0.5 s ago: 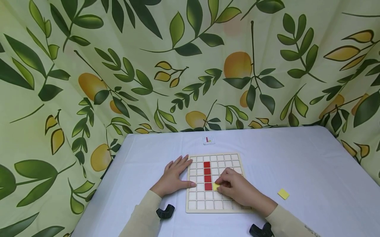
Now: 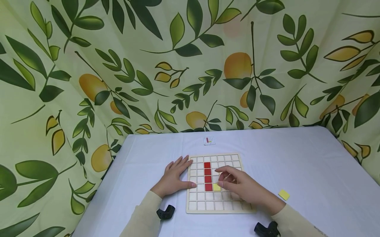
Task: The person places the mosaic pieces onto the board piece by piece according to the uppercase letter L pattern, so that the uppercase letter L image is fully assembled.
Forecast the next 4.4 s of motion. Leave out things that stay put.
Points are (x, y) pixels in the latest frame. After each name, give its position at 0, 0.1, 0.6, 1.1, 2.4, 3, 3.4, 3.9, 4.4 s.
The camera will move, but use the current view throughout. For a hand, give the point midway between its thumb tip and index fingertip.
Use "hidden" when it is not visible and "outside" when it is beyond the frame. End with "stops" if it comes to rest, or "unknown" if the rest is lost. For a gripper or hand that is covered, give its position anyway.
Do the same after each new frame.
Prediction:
yellow square mosaic tile: (284, 195) (284, 195) (284, 195) (284, 195) (283, 193) (280, 190) (272, 185) (251, 181) (232, 183)
right hand: (218, 179) (221, 176) (245, 163) (271, 161) (286, 196) (283, 191) (274, 186) (253, 182) (235, 183)

